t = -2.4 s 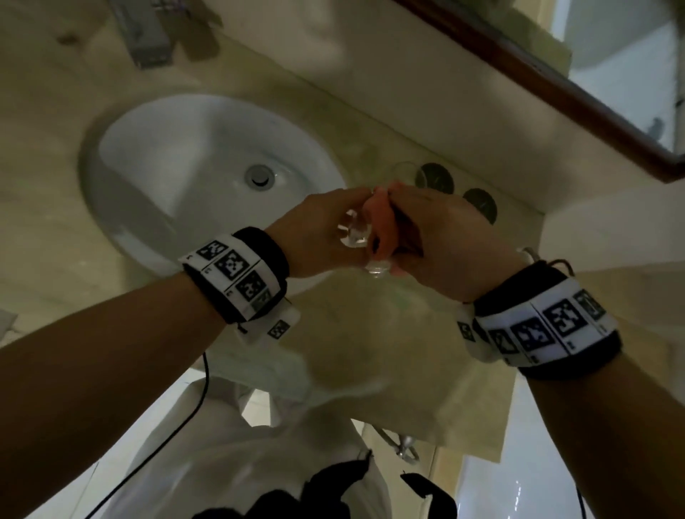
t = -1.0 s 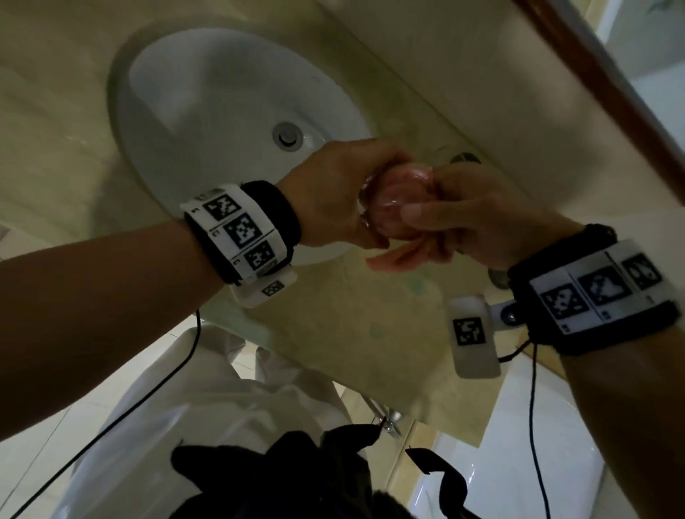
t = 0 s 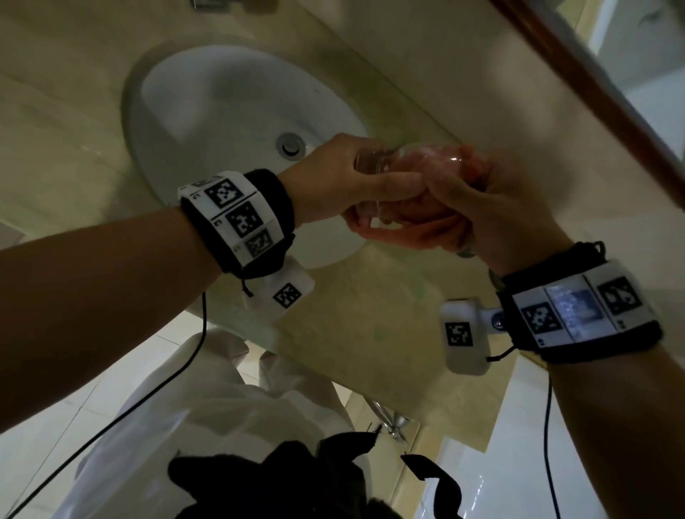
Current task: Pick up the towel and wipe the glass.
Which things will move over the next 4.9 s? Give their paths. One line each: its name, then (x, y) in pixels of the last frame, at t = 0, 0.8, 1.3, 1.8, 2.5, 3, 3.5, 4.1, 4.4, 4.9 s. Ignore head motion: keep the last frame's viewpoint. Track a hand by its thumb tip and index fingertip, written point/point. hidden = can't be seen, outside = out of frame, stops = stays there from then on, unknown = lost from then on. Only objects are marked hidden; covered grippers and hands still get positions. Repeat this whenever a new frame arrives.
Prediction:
orange towel: (426, 198) (406, 220) (430, 229) (453, 245) (466, 246) (462, 254) (479, 252) (502, 247) (561, 204) (560, 217)
clear drinking glass: (409, 184) (397, 203) (418, 209) (445, 201) (452, 196) (451, 208) (454, 229) (454, 237) (465, 179) (488, 175)
left hand: (420, 183)/(399, 186) (411, 144)/(393, 195) (435, 160)/(423, 184) (445, 223)/(447, 175) (456, 228)/(451, 175) (466, 209)/(464, 169) (482, 197)/(468, 213) (504, 219)/(476, 248) (498, 186)/(473, 170) (515, 206)/(492, 157)
right hand: (427, 165)/(406, 174) (388, 274)/(403, 252) (427, 272)/(410, 220) (496, 235)/(441, 202) (467, 230)/(442, 198) (460, 235)/(445, 210) (457, 278)/(451, 239) (466, 296)/(464, 237) (540, 218)/(553, 207) (618, 177)/(544, 185)

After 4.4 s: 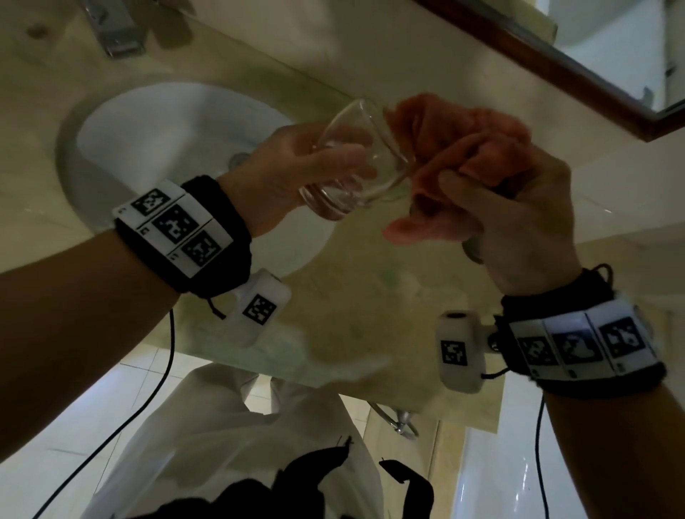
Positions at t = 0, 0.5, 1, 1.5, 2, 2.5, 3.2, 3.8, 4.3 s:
orange towel: (455, 161) (431, 174) (447, 165) (467, 156) (460, 163) (444, 160) (450, 161) (458, 166) (445, 184)
clear drinking glass: (355, 158) (387, 151) (420, 156) (452, 145) (426, 122) (416, 98) (444, 94) (452, 92) (422, 137)
left hand: (375, 157)/(371, 147) (406, 173)/(387, 131) (434, 178)/(395, 127) (418, 129)/(407, 109) (435, 132)/(411, 96) (429, 139)/(391, 87) (466, 135)/(411, 85) (429, 80)/(414, 89) (403, 137)/(371, 116)
right hand: (440, 180)/(448, 166) (469, 120)/(406, 146) (484, 134)/(418, 122) (507, 126)/(441, 114) (428, 181)/(442, 134) (431, 163)/(430, 138) (439, 159)/(431, 129) (445, 156)/(439, 124) (440, 171)/(422, 157)

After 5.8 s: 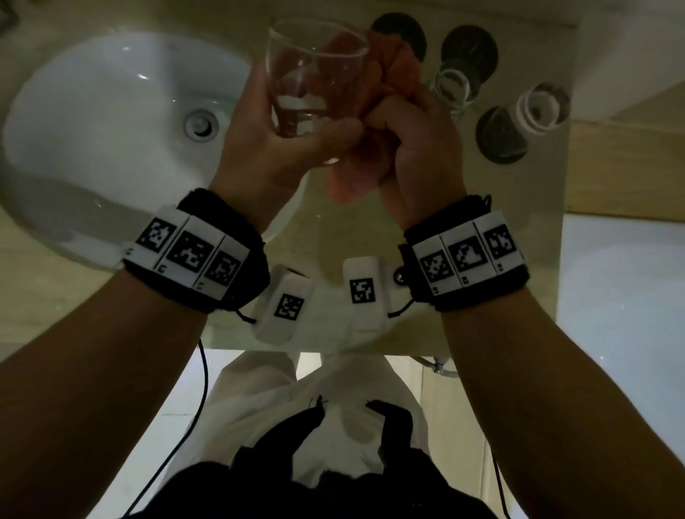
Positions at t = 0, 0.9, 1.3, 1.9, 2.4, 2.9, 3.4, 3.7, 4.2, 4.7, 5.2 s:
orange towel: (377, 107) (635, 75) (654, 96) (637, 83) (572, 47) (499, 67) (395, 7) (323, 109) (296, 43) (276, 17) outside
clear drinking glass: (314, 80) (522, 5) (488, 37) (491, 35) (490, 26) stops
clear drinking glass: hidden hidden (350, 81) (350, 81) (350, 81) (352, 73) (341, 34) (304, 19) (236, 22) (238, 65) (256, 10)
left hand: (360, 128)/(321, 78) (548, 3)/outside (500, 53)/outside (521, 46)/outside (442, 5)/outside (360, 102)/(342, 28) (355, 40)/outside (298, 33)/outside (251, 23)/outside (216, 45)/outside outside
right hand: (360, 113)/(361, 111) (652, 68)/(644, 40) (662, 89)/(666, 60) (647, 73)/(639, 51) (585, 32)/(579, 1) (502, 50)/(498, 21) (386, 42)/(374, 37) outside outside outside outside

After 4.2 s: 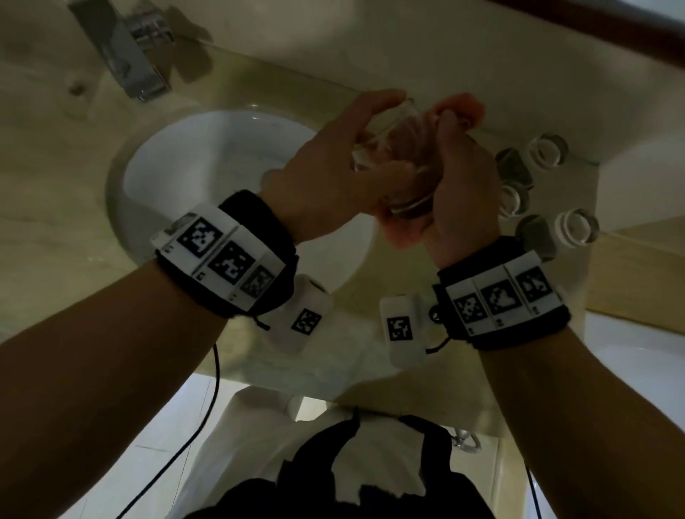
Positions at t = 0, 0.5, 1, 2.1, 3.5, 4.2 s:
orange towel: (426, 171) (425, 159) (452, 150) (417, 230) (463, 231) (450, 249)
clear drinking glass: (398, 158) (406, 192) (422, 160) (417, 161) (446, 192) (426, 206)
left hand: (416, 165)/(404, 99) (409, 186)/(402, 92) (466, 158)/(410, 87) (482, 200)/(413, 124) (454, 186)/(442, 155) (475, 250)/(447, 163)
right hand: (447, 118)/(405, 129) (452, 109)/(391, 129) (481, 117)/(430, 111) (418, 197)/(416, 163) (461, 216)/(455, 196) (452, 214)/(437, 184)

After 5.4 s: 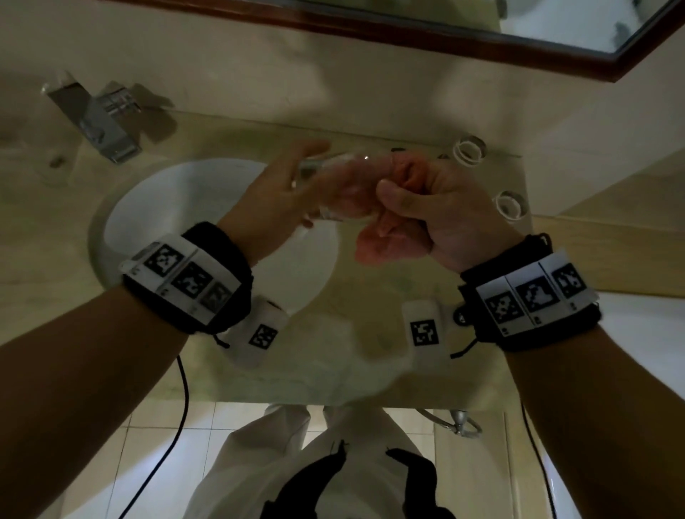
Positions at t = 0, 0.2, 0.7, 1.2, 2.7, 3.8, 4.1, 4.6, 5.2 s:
orange towel: (387, 205) (382, 200) (379, 191) (380, 195) (416, 210) (552, 248) (540, 231) (531, 135) (131, 106)
clear drinking glass: (345, 186) (345, 179) (348, 195) (350, 190) (376, 177) (409, 155) (409, 153) hidden hidden
left hand: (349, 171)/(341, 157) (344, 162)/(341, 165) (343, 158)/(352, 183) (343, 147)/(349, 169) (389, 201)/(373, 153) (420, 166)/(412, 131) (424, 167)/(407, 124) (489, 114)/(457, 133) outside
right hand: (364, 184)/(351, 181) (351, 178)/(345, 177) (358, 180)/(349, 180) (356, 188)/(347, 180) (411, 182)/(397, 174) (560, 231)/(539, 229) (543, 209)/(526, 208) (585, 104)/(542, 126) outside/(204, 2)

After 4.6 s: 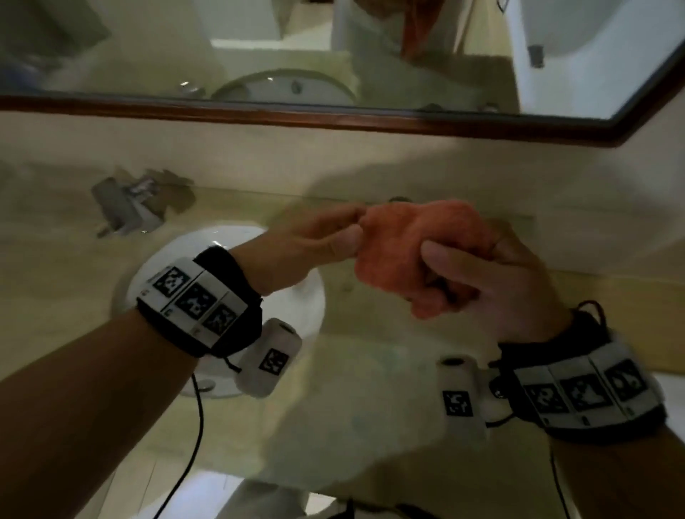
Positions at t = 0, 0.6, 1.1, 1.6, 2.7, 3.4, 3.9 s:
orange towel: (420, 251) (36, 251) outside outside outside outside (36, 183)
left hand: (376, 229)/(382, 230) outside outside outside outside outside (24, 184)/(22, 163)
right hand: (429, 242)/(408, 252) (75, 163)/(84, 174) outside outside outside outside (46, 181)/(66, 166)

